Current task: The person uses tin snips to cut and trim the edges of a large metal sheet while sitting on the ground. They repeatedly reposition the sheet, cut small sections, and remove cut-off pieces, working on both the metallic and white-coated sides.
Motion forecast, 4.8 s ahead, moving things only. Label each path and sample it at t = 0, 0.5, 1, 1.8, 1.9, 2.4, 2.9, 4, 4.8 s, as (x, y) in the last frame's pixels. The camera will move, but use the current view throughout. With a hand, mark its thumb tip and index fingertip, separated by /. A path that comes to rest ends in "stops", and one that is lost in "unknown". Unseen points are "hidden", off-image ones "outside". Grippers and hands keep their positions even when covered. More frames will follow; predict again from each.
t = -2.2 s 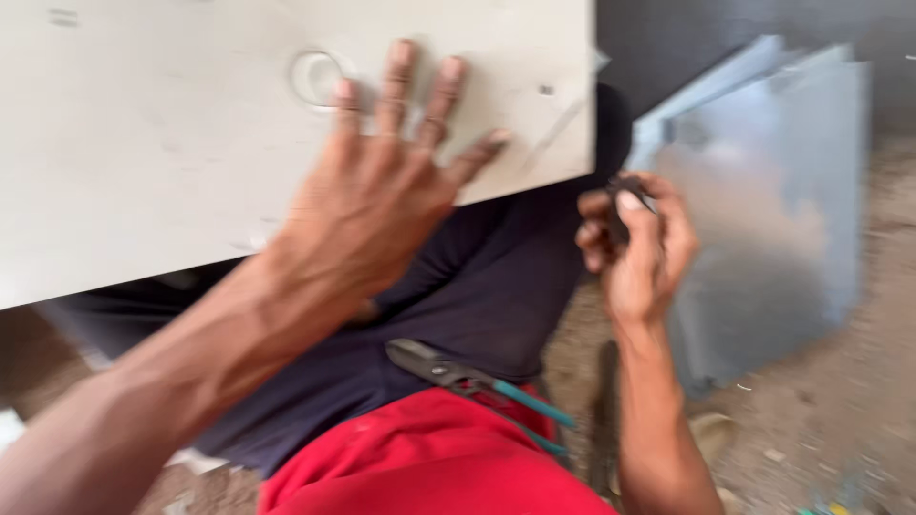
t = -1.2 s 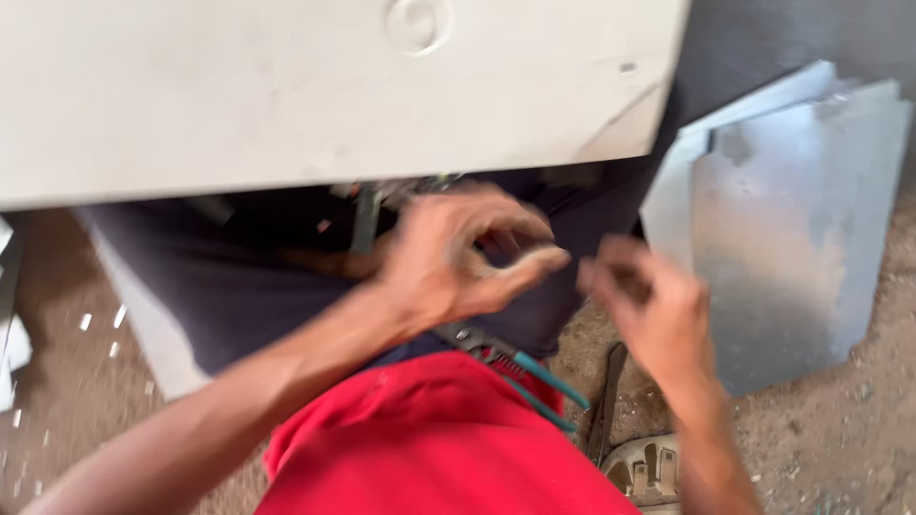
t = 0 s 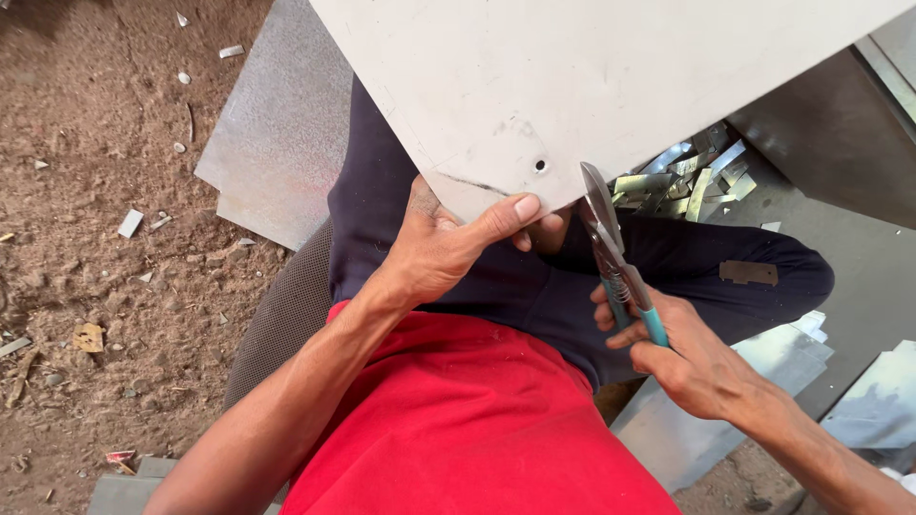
large white-coated metal sheet: (558, 64) (602, 104) (757, 130) (781, 138) (779, 135) (804, 120) (765, 92) (766, 40) (812, 98)
teal-handled tin snips: (615, 257) (645, 262) (746, 327) (743, 311) (758, 302) (795, 281) (786, 278) (795, 333) (811, 289)
left hand: (530, 200)/(536, 185) (521, 194)/(512, 184) (779, 260)/(758, 250) (773, 259)/(749, 252) (767, 256)/(746, 249) (787, 251)/(767, 254) (754, 268)/(747, 244) (780, 218)/(759, 201) (854, 243)/(819, 223)
right hand: (636, 354)/(595, 294) (670, 332)/(659, 324) (666, 396)/(641, 333) (666, 359)/(647, 333) (678, 353)/(658, 328) (713, 314)/(676, 308) (722, 316)/(719, 307) (692, 379)/(669, 321) (683, 328)/(674, 318)

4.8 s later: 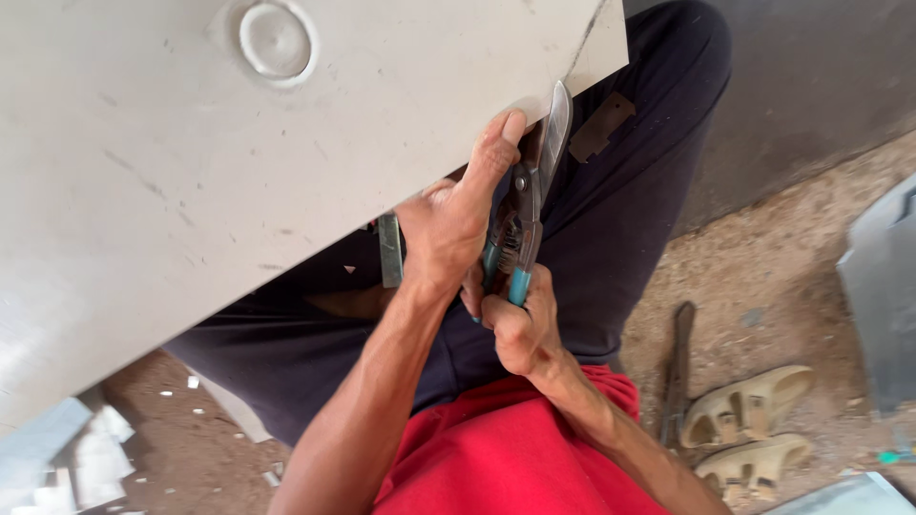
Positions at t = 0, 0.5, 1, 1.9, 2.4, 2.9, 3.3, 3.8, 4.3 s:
large white-coated metal sheet: (236, 143) (210, 228) (225, 233) (225, 221) (198, 217) (223, 181) (250, 194) (232, 198) (181, 239)
teal-handled tin snips: (527, 207) (559, 267) (448, 243) (479, 239) (505, 246) (533, 233) (538, 270) (537, 208) (474, 242)
left hand: (515, 130)/(505, 112) (301, 315)/(287, 289) (305, 314)/(263, 260) (310, 326)/(288, 291) (422, 194)/(432, 164) (205, 247)/(245, 222) (299, 238)/(323, 223) (309, 237)/(341, 208) (410, 186)/(407, 156)
right hand: (494, 306)/(479, 303) (619, 335)/(572, 286) (534, 283)/(502, 240) (563, 292)/(563, 278) (503, 341)/(476, 311) (538, 332)/(514, 322) (570, 349)/(539, 315) (601, 275)/(580, 258) (455, 355)/(439, 330)

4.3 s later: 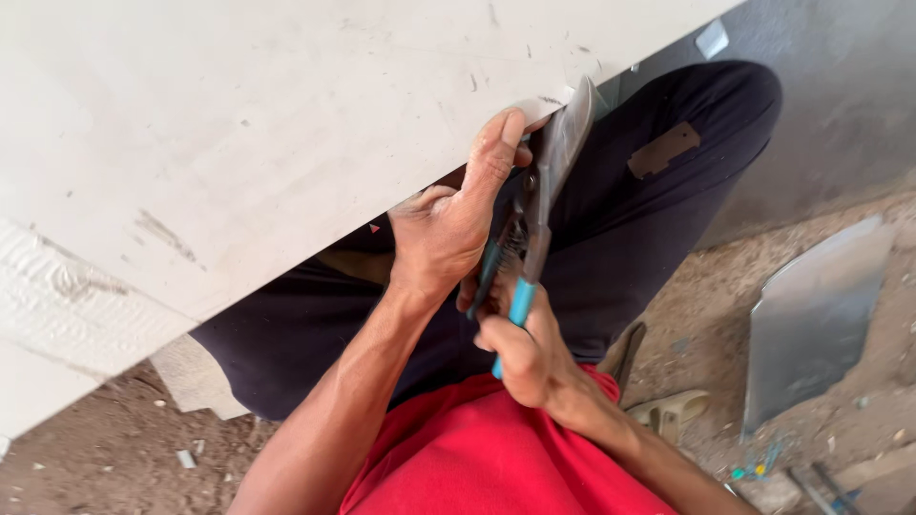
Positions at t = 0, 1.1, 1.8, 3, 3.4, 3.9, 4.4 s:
large white-coated metal sheet: (250, 136) (178, 139) (72, 257) (126, 195) (95, 209) (114, 201) (127, 162)
teal-handled tin snips: (532, 222) (598, 218) (326, 244) (442, 180) (538, 220) (558, 319) (558, 319)
small dark notched metal template: (663, 150) (663, 150) (663, 150) (663, 150) (663, 150) (663, 150) (655, 171)
left hand: (512, 144)/(508, 117) (11, 331)/(59, 344) (132, 280)/(165, 258) (385, 149)/(391, 135) (370, 87)/(393, 93) (456, 118)/(405, 88) (54, 352)/(34, 360)
right hand: (498, 329)/(479, 303) (584, 285)/(566, 273) (425, 285)/(392, 259) (438, 282)/(433, 266) (601, 264)/(602, 243) (620, 257)/(637, 233) (653, 199)/(653, 165)

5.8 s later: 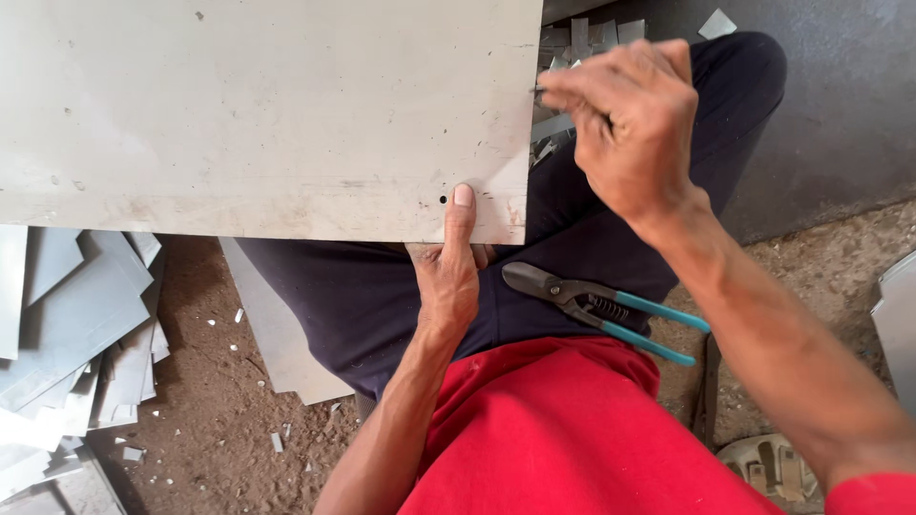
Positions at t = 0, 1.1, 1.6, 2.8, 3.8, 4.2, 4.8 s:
large white-coated metal sheet: (265, 114) (275, 129) (364, 133) (441, 115) (145, 165) (140, 168) (150, 149)
teal-handled tin snips: (590, 300) (590, 300) (585, 333) (618, 253) (419, 242) (341, 235) (347, 234)
small dark notched metal template: (541, 92) hidden (566, 164) stops
left hand: (464, 191)/(478, 205) (483, 210)/(483, 216) (471, 198)/(477, 197) (594, 160)/(595, 154) (175, 266)/(188, 253) (201, 261)/(213, 253) (223, 263)/(235, 266)
right hand: (569, 107)/(562, 103) (552, 285)/(529, 282) (652, 379)/(653, 358) (615, 341)/(591, 325) (479, 295)/(449, 270) (392, 291)/(368, 268) (388, 277)/(380, 272)

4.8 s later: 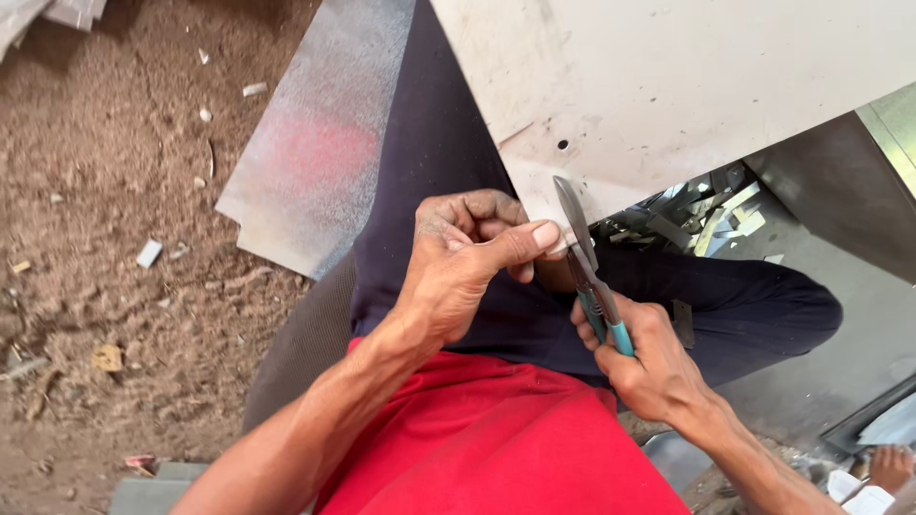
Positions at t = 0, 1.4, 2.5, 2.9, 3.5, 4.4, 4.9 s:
large white-coated metal sheet: (644, 79) (752, 77) (604, 49) (571, 61) (658, 86) (725, 155) (712, 133)
teal-handled tin snips: (590, 272) (677, 342) (597, 214) (598, 197) (693, 330) (706, 338) (734, 328)
left hand: (544, 232)/(534, 237) (563, 174)/(563, 138) (454, 175)/(461, 128) (447, 173)/(456, 136) (719, 268)/(712, 252) (764, 297)/(748, 276) (750, 291)/(735, 276)
right hand: (608, 352)/(586, 330) (663, 389)/(651, 382) (642, 296)/(596, 255) (639, 254)/(632, 244) (645, 408)/(616, 357) (646, 389)/(636, 359) (663, 358)/(650, 349)

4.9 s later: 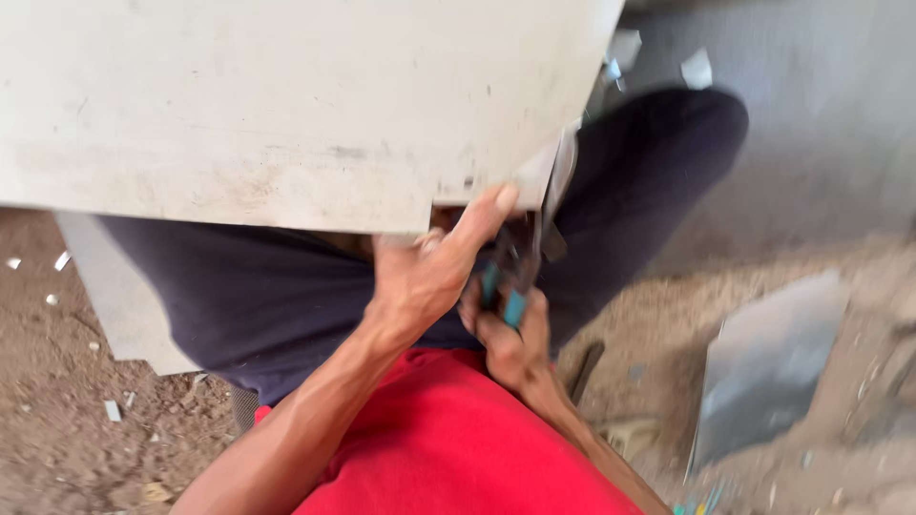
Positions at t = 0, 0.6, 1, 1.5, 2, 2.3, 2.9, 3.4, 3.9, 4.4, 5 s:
large white-coated metal sheet: (293, 103) (46, 147) (44, 154) (65, 158) (64, 188) (67, 179) (73, 175) (78, 173) (117, 151) (60, 148) (92, 67)
teal-handled tin snips: (530, 243) (415, 206) (298, 164) (317, 140) (290, 197) (331, 148) (310, 179) (303, 186) (320, 222) (550, 260) (496, 363)
left hand: (491, 209)/(484, 195) (127, 259)/(148, 229) (100, 237)/(123, 206) (102, 217)/(113, 195) (115, 209)/(124, 191) (103, 216)/(118, 200) (109, 214)/(129, 204) (118, 223)/(124, 204) (139, 235)/(133, 207) (167, 176)/(175, 165) (259, 170)/(253, 167)
right hand: (488, 308)/(482, 301) (482, 264)/(473, 258) (400, 207)/(371, 184) (404, 194)/(384, 174) (341, 280)/(327, 258) (416, 193)/(390, 173) (377, 258)/(355, 222) (369, 237)/(370, 218) (381, 284)/(363, 266) (583, 329)/(581, 323) (412, 232)/(407, 200)

